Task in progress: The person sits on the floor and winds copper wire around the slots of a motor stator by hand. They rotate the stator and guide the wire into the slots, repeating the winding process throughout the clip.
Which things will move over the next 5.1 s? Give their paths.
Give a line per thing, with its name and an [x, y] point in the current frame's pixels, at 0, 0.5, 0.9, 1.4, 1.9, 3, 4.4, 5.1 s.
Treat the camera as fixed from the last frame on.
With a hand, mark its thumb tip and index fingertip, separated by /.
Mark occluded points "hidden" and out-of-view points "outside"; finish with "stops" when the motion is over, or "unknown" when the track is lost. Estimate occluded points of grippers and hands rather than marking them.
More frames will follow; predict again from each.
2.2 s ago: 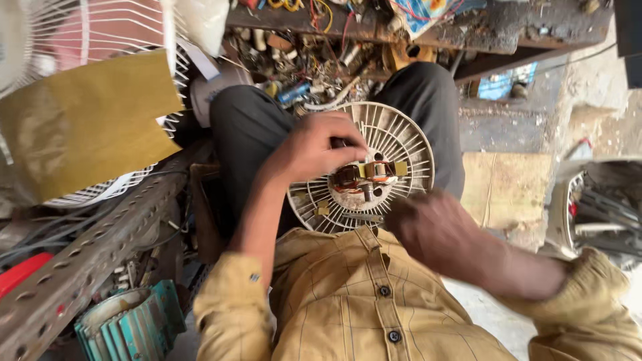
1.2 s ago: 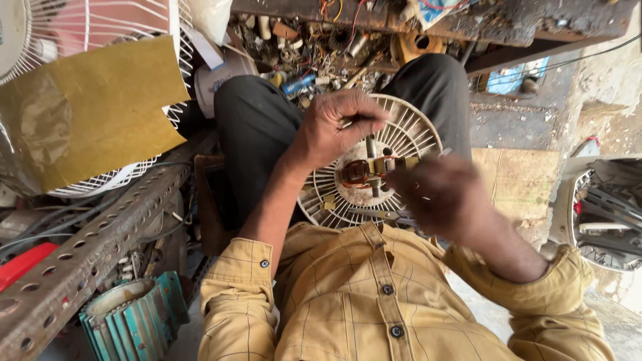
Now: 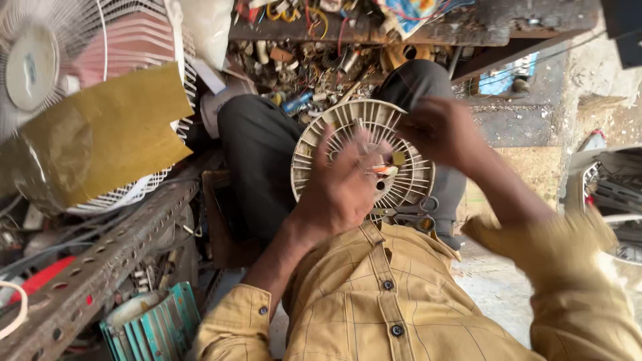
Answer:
motor stator with copper coils: [377, 163] [376, 160] [383, 162] [385, 157] [377, 150] [364, 148] [378, 158] [378, 159]
left hand: [381, 187]/[379, 182] [370, 169]/[374, 162] [391, 175]/[396, 153] [388, 162]/[386, 157] [383, 150]/[381, 122] [389, 96]/[378, 96] [369, 159]/[381, 158] [359, 149]/[362, 128]
right hand: [399, 135]/[406, 132] [400, 187]/[413, 190] [379, 130]/[379, 123] [365, 114]/[367, 109] [365, 103]/[365, 100] [369, 76]/[368, 73] [420, 204]/[409, 203] [421, 209]/[432, 221]

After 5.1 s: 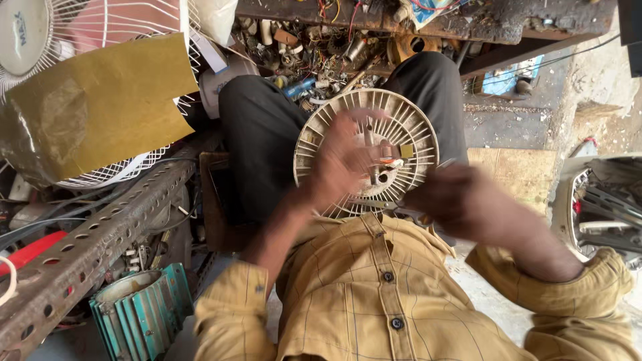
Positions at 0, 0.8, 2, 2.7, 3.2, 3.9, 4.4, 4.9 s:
motor stator with copper coils: [383, 153] [383, 153] [382, 157] [370, 166] [373, 175] [377, 161] [374, 155] [380, 155]
thin copper wire: hidden hidden hidden hidden [428, 112] hidden hidden [396, 99]
left hand: [365, 142]/[369, 120] [389, 171]/[389, 169] [378, 170]/[382, 150] [378, 132]/[375, 128] [376, 196]/[380, 186] [360, 159]/[361, 155] [378, 113]/[376, 107] [381, 177]/[379, 169]
right hand: [422, 206]/[432, 219] [409, 121]/[420, 118] [422, 192]/[418, 189] [407, 120]/[412, 113] [420, 126]/[429, 130] [417, 206]/[403, 203] [419, 98]/[427, 99] [401, 103]/[405, 99]

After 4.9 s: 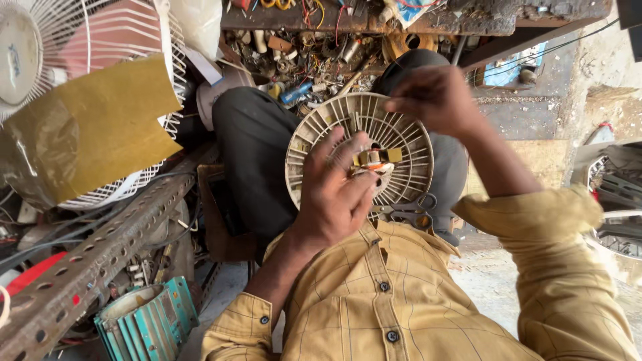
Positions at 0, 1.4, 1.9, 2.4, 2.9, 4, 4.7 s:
motor stator with copper coils: [371, 159] [369, 158] [374, 157] [370, 143] [373, 143] [359, 143] [363, 142]
left hand: [373, 182]/[371, 174] [365, 132]/[366, 125] [379, 181]/[379, 177] [354, 156]/[363, 152] [373, 162]/[384, 134] [352, 142]/[351, 135] [350, 153]/[351, 133]
right hand: [392, 104]/[397, 100] [395, 98]/[398, 96] [394, 128]/[397, 123] [405, 170]/[391, 168] [370, 112]/[364, 100] [364, 100]/[365, 92] [365, 101]/[363, 94]

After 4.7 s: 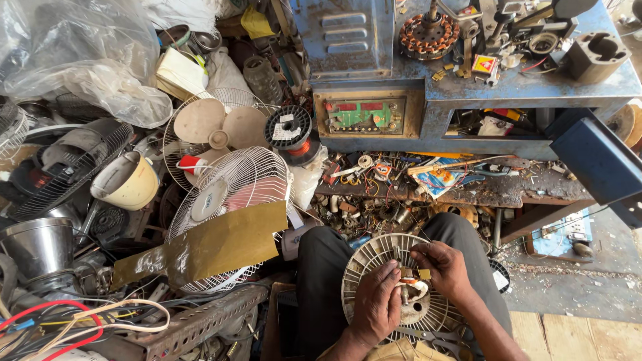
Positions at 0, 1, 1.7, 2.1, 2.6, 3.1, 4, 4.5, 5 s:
motor stator with copper coils: [407, 280] [411, 289] [408, 285] [403, 295] [409, 292] [413, 286] [406, 292] [406, 292] [414, 288]
left hand: [397, 289]/[397, 270] [413, 315]/[419, 300] [414, 304]/[417, 291] [415, 276]/[409, 269] [418, 259]/[412, 256] [410, 273]/[410, 268] [408, 267]/[411, 262] [417, 273]/[414, 268] [415, 274]/[417, 270]
right hand: [409, 250]/[408, 245] [451, 280]/[453, 286] [454, 288]/[455, 284] [425, 317]/[436, 310] [434, 258]/[428, 257] [443, 254]/[438, 251] [442, 321]/[444, 324] [427, 274]/[425, 271] [430, 250]/[427, 245]

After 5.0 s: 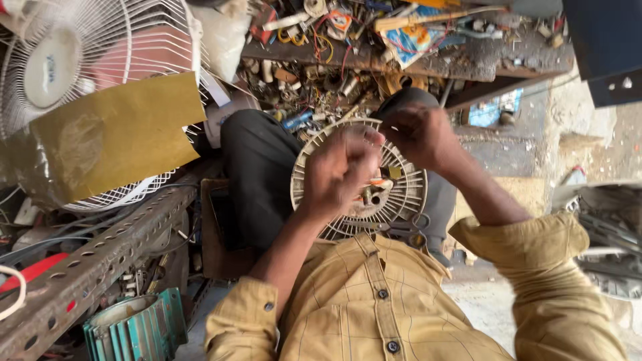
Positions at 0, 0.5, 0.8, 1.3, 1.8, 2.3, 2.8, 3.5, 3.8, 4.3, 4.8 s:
motor stator with copper coils: [375, 178] [373, 178] [371, 178] [372, 181] [364, 185] [361, 187] [361, 188] [361, 186] [361, 186] [367, 183] [360, 185]
thin copper wire: hidden [401, 128] [396, 211] [390, 217] [371, 224] [369, 227] [377, 228] [385, 239] [392, 241] [418, 136] hidden
left hand: [378, 163]/[380, 159] [358, 186]/[359, 171] [361, 197]/[377, 185] [371, 204]/[370, 199] [363, 211]/[361, 201] [358, 213]/[355, 207] [346, 207]/[346, 206] [360, 202]/[361, 200] [361, 201]/[363, 200] [371, 201]/[370, 196] [373, 160]/[363, 158]
right hand: [389, 130]/[388, 125] [408, 217]/[400, 216] [403, 214]/[404, 208] [397, 223]/[393, 220] [383, 238]/[377, 231] [379, 237]/[376, 229] [394, 230]/[389, 226] [395, 251]/[393, 249] [408, 252]/[405, 249] [420, 178]/[423, 177] [381, 168]/[386, 166]

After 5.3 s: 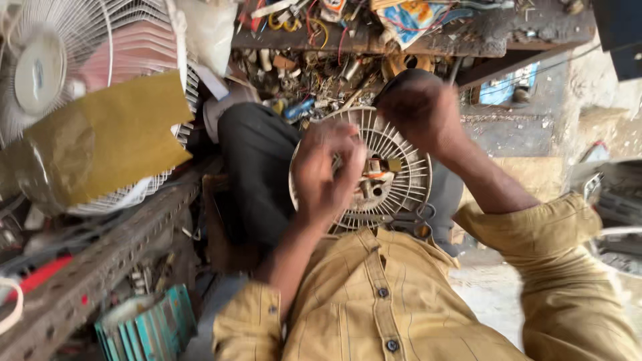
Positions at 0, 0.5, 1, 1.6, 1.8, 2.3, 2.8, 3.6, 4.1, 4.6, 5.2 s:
thin copper wire: hidden hidden hidden hidden [393, 90] [413, 89] [404, 94] [391, 100] hidden hidden hidden
left hand: [370, 153]/[364, 150] [380, 188]/[375, 188] [362, 175]/[369, 168] [369, 184]/[371, 175] [371, 159]/[370, 151] [373, 191]/[372, 188] [364, 176]/[362, 171] [366, 174]/[368, 166] [371, 184]/[372, 173] [364, 160]/[368, 145] [375, 165]/[376, 148]
right hand: [382, 111]/[388, 107] [396, 150]/[399, 142] [396, 185]/[401, 184] [398, 205]/[390, 199] [392, 128]/[393, 123] [400, 145]/[405, 143] [410, 202]/[402, 196] [388, 135]/[389, 128] [402, 156]/[407, 155] [395, 205]/[394, 204] [390, 201]/[390, 197]

